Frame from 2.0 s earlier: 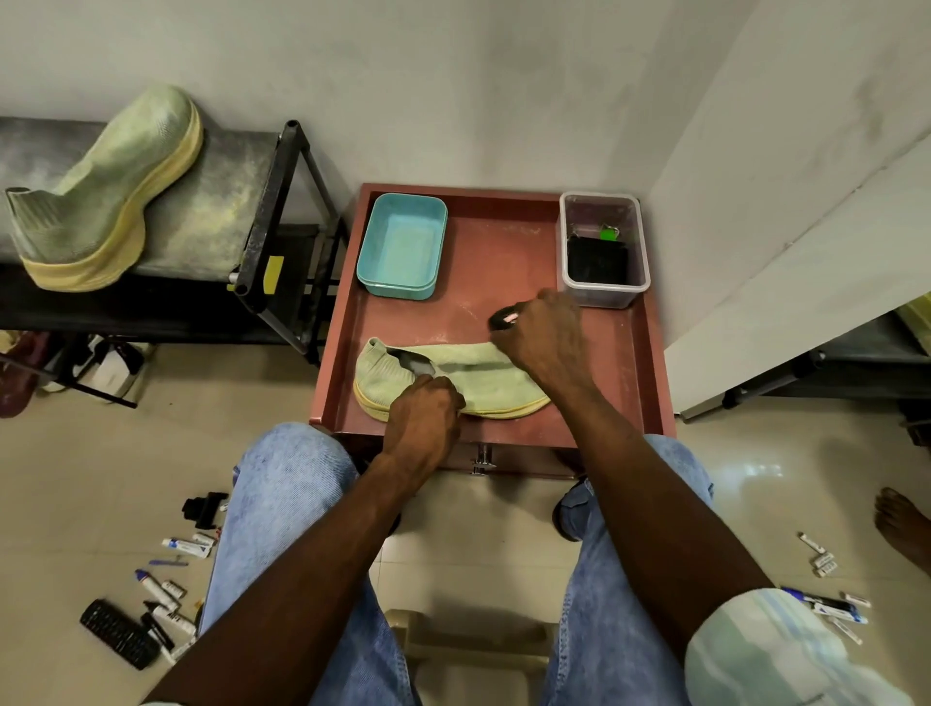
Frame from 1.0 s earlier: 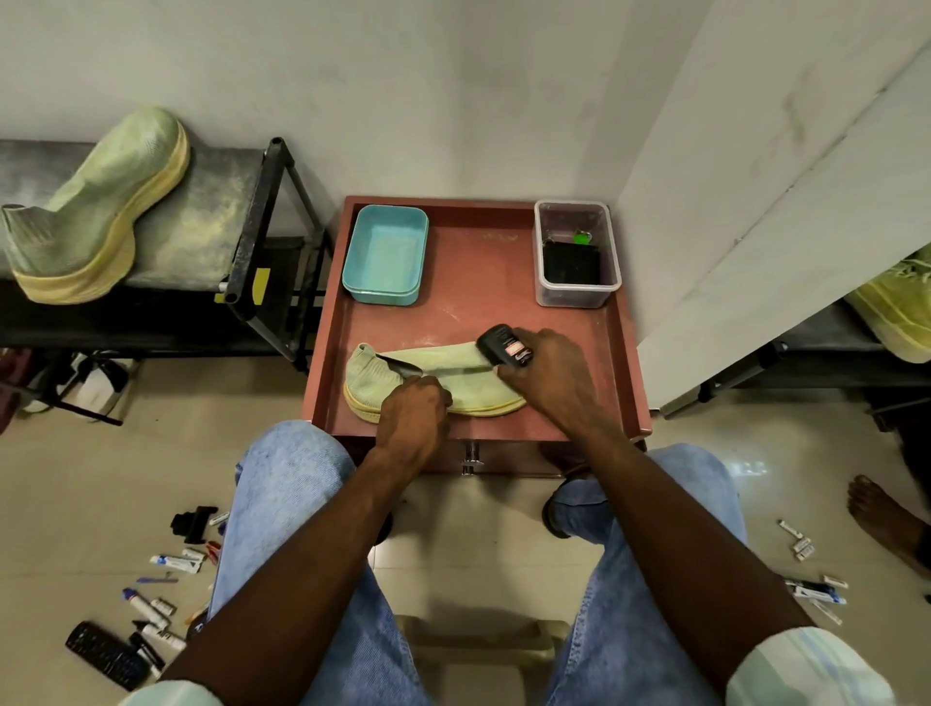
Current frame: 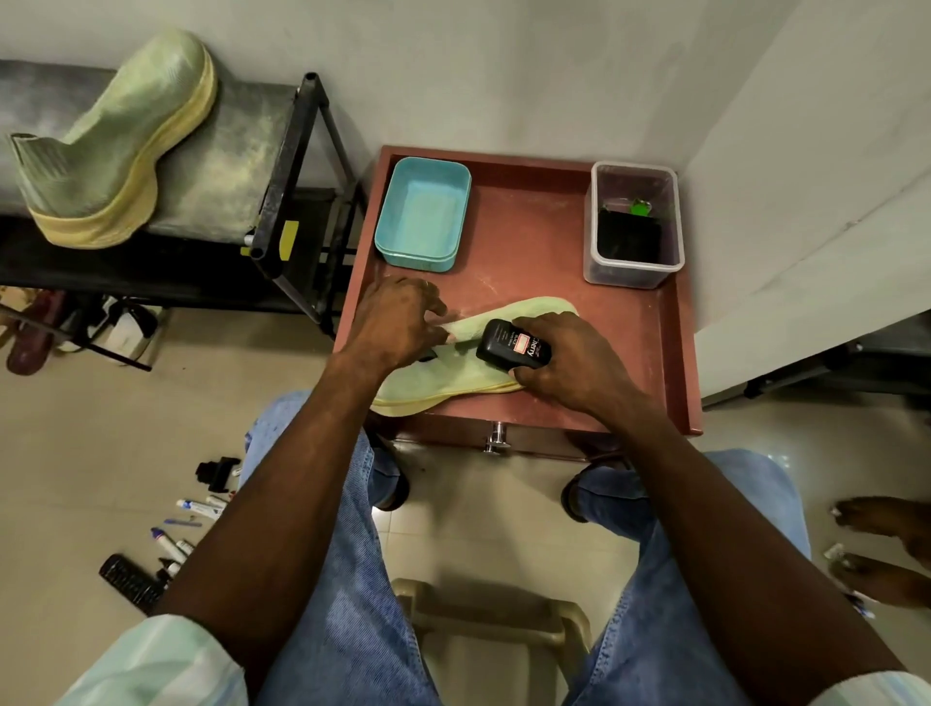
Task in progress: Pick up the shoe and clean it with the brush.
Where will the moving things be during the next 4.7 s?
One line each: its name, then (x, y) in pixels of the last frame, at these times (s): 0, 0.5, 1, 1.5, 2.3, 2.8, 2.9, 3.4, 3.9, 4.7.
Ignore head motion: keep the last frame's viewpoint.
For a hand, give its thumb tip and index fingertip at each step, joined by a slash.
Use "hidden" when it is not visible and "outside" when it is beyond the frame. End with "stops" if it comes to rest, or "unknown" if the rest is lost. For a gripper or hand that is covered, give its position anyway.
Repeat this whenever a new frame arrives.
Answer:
pale green slip-on shoe: (458, 361) (460, 351) (460, 350) (457, 361) (461, 347) (457, 346) (464, 342) (459, 347) (463, 327) (475, 336)
black shoe brush with label: (516, 345) (507, 328) (501, 326) (455, 326) (494, 299) (481, 311) (515, 300) (492, 329) (471, 347) (575, 282)
left hand: (449, 329)/(438, 303) (439, 307)/(423, 307) (433, 316)/(429, 313) (416, 315)/(428, 316) (415, 309)/(428, 307) stops
right hand: (515, 371)/(517, 317) (506, 354)/(521, 315) (490, 344)/(511, 311) (450, 347)/(465, 317) (478, 320)/(501, 292) (483, 326)/(503, 302) (498, 323)/(518, 299) (495, 342)/(503, 323) (472, 363)/(475, 340) (552, 304)/(589, 276)

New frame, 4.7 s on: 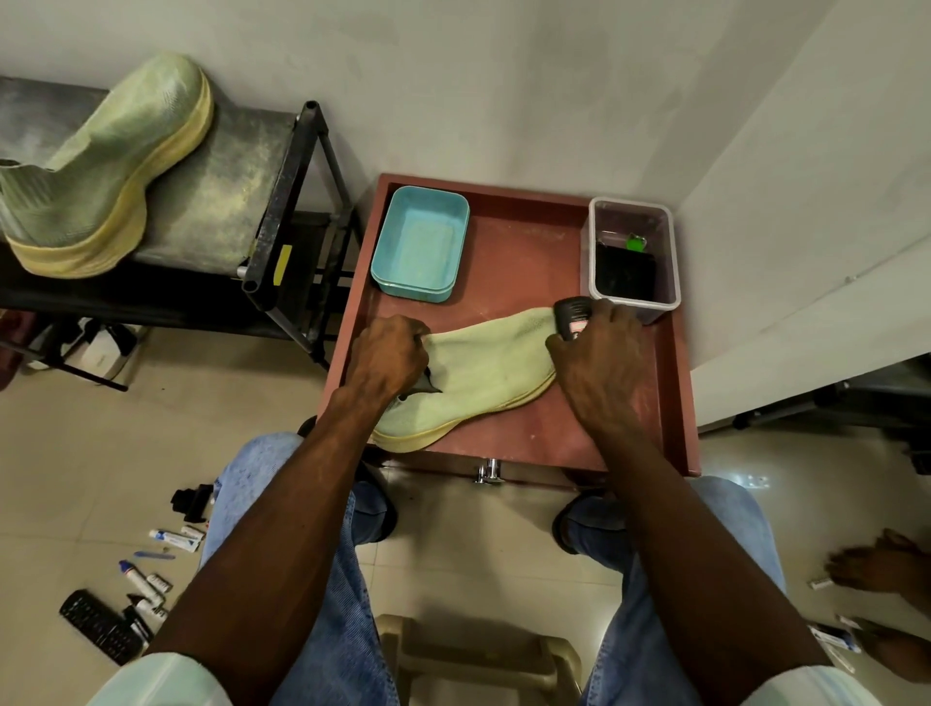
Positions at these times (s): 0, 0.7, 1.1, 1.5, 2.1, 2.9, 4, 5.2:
pale green slip-on shoe: (473, 373) (467, 377) (469, 375) (471, 375) (474, 351) (474, 365) (476, 357) (461, 374)
black shoe brush with label: (575, 320) (515, 327) (540, 309) (546, 313) (479, 375) (535, 337) (545, 303) (477, 349)
left hand: (410, 340)/(426, 327) (412, 341)/(429, 330) (414, 338)/(430, 327) (415, 335)/(430, 324) (422, 330)/(433, 319) (419, 329)/(431, 319) (423, 320)/(428, 317) (423, 322)/(434, 313)
right hand: (551, 343)/(589, 315) (515, 344)/(541, 308) (529, 330)/(557, 302) (530, 338)/(559, 307) (487, 387)/(502, 347) (528, 359)/(556, 323) (525, 322)/(558, 290) (478, 373)/(487, 333)

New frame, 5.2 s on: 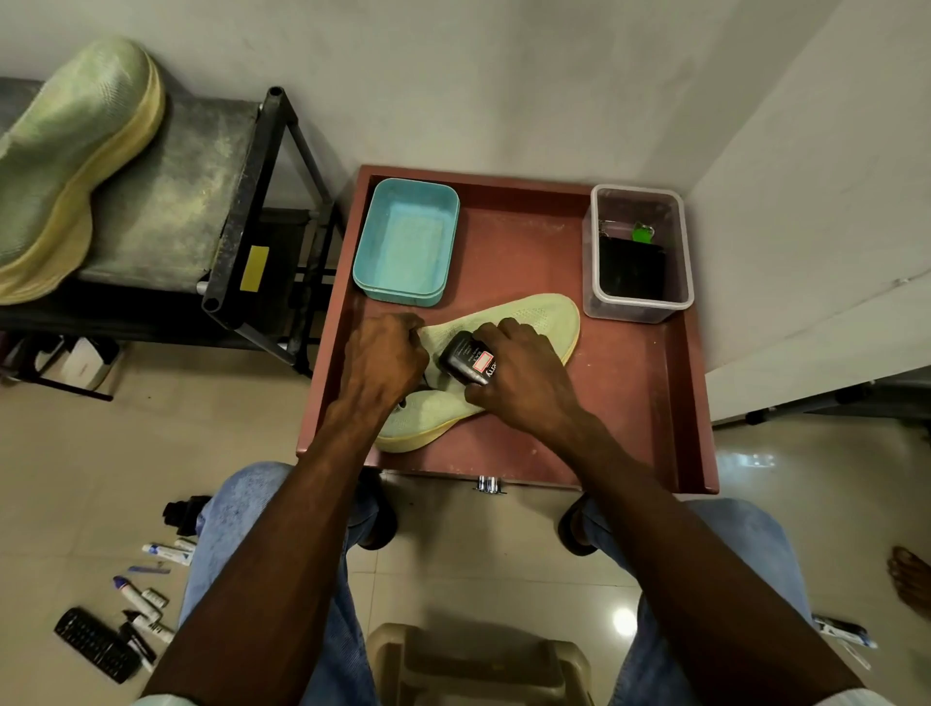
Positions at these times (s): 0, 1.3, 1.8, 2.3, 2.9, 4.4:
pale green slip-on shoe: (454, 387) (467, 369) (471, 380) stops
black shoe brush with label: (471, 360) (501, 374) (512, 315) (496, 325) (494, 327) (474, 316)
left hand: (410, 332)/(422, 321) (412, 328)/(421, 319) (448, 362)/(443, 350) (456, 384)/(440, 370) (452, 388)/(417, 333) (450, 383)/(401, 314)
right hand: (473, 387)/(482, 340) (488, 402)/(510, 361) (501, 338)/(526, 297) (471, 359)/(486, 312) (465, 361)/(483, 320) (461, 337)/(476, 302)

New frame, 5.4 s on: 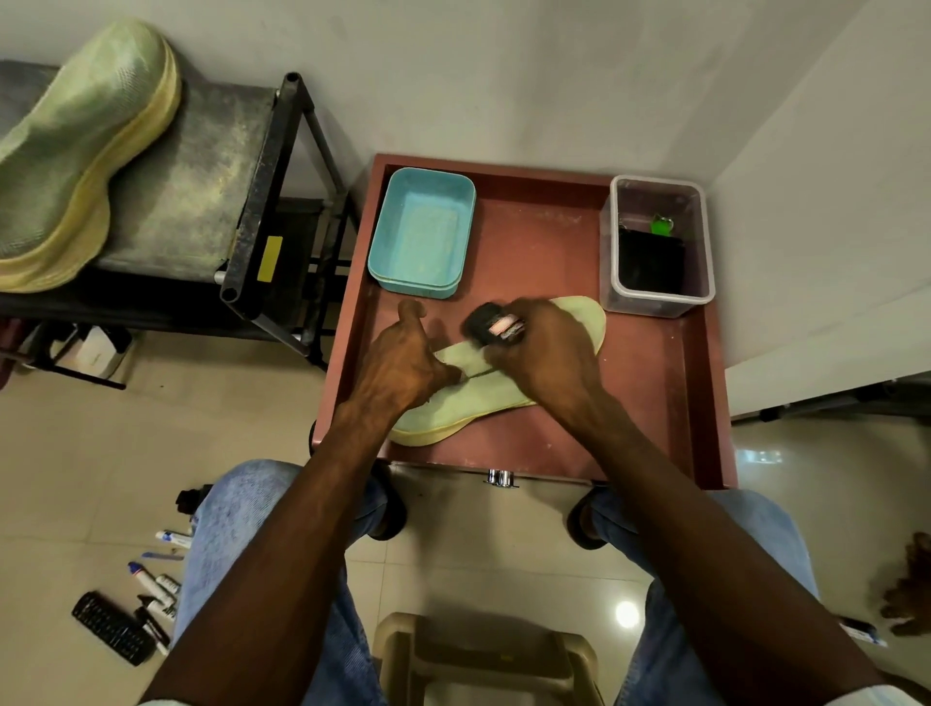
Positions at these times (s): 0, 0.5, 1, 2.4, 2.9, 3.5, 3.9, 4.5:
pale green slip-on shoe: (486, 377) (494, 369) (489, 375) (498, 368) (508, 379) (506, 377) (482, 383) (492, 373)
black shoe brush with label: (498, 326) (571, 300) (516, 335) (588, 300) (543, 325) (548, 343) (521, 365) (532, 351)
left hand: (467, 380)/(422, 310) (471, 378)/(433, 310) (447, 353)/(445, 319) (430, 350)/(434, 309) (508, 343)/(507, 322) (497, 344)/(499, 337) (486, 320)/(487, 312) (485, 317)/(479, 312)
right hand: (494, 348)/(509, 312) (535, 336)/(563, 298) (512, 358)/(529, 322) (559, 323)/(597, 289) (544, 340)/(573, 304) (549, 360)/(573, 318) (529, 380)/(544, 341) (513, 384)/(530, 349)

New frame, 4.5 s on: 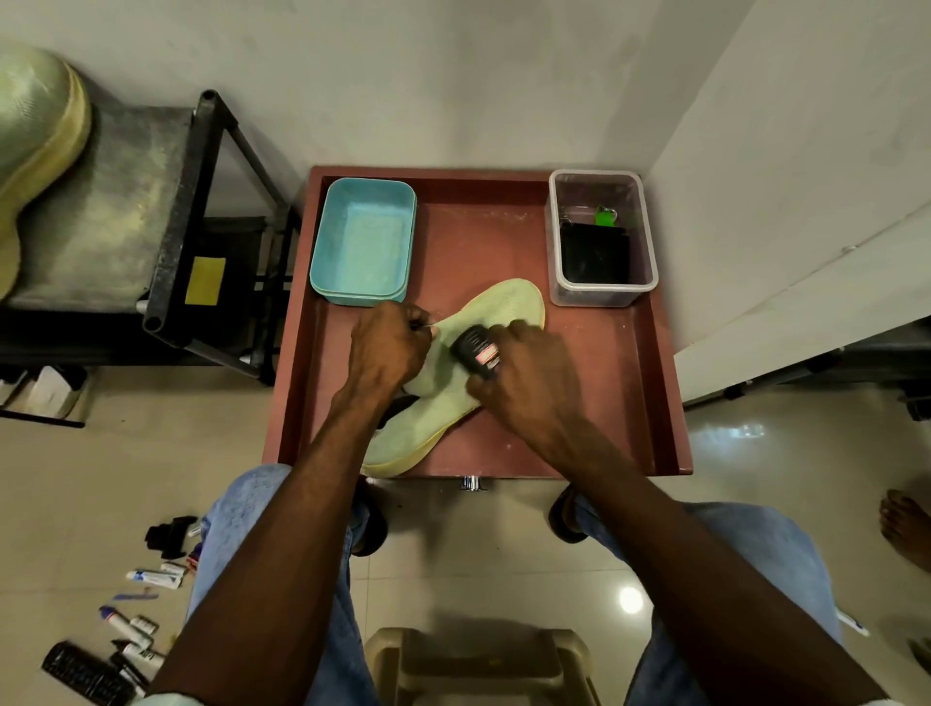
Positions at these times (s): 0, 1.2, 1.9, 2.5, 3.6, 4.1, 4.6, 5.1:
pale green slip-on shoe: (444, 378) (453, 377) (446, 402) (445, 408) (442, 419) (453, 401) (457, 404) (445, 407)
black shoe brush with label: (479, 352) (541, 302) (477, 313) (503, 350) (580, 408) (578, 403) (545, 388) (486, 410)
left hand: (431, 322)/(426, 317) (427, 332)/(423, 329) (433, 355)/(440, 337) (412, 364)/(411, 362) (411, 447)/(385, 417) (478, 416)/(459, 378) (470, 401)/(452, 388) (443, 391)/(449, 390)
right hand: (462, 388)/(478, 350) (508, 335)/(539, 294) (476, 332)/(498, 289) (491, 385)/(511, 332) (546, 442)/(588, 394) (552, 425)/(599, 399) (524, 413)/(562, 378) (476, 441)/(495, 392)

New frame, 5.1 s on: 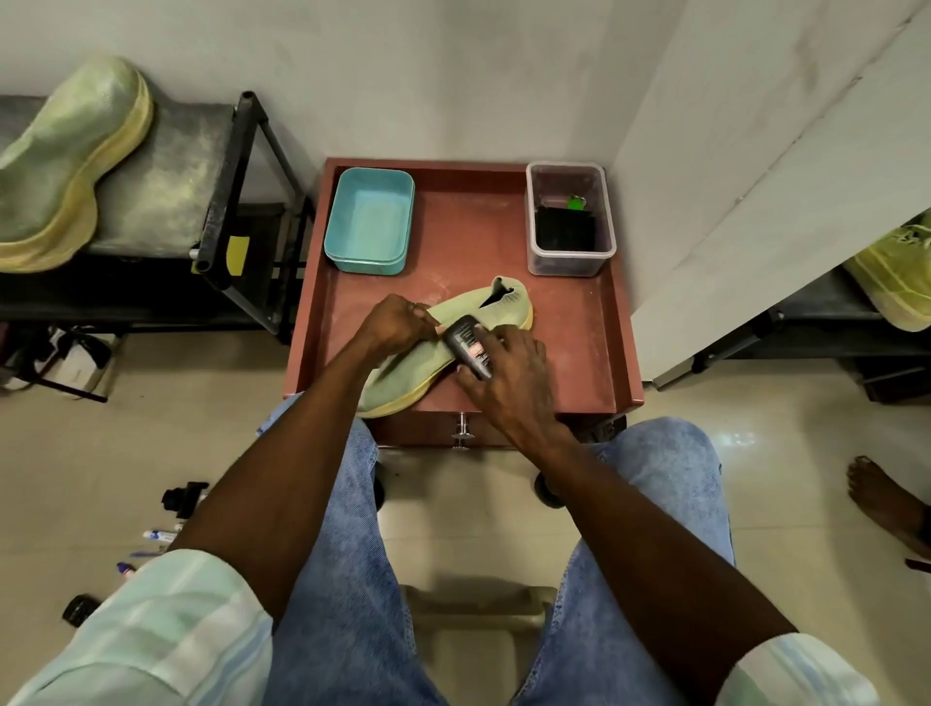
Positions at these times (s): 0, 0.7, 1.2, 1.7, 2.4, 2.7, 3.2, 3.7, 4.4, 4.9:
black shoe brush with label: (470, 346) (506, 327) (479, 340) (462, 351) (529, 331) (496, 343) (563, 336) (535, 330) (525, 314) (473, 358)
right hand: (462, 371)/(478, 333) (480, 357)/(504, 322) (471, 358)/(494, 320) (445, 392)/(463, 352) (510, 351)/(545, 322) (490, 353)/(528, 320) (544, 322)/(580, 325) (529, 320)/(559, 319) (517, 317)/(543, 308) (467, 369)/(491, 329)

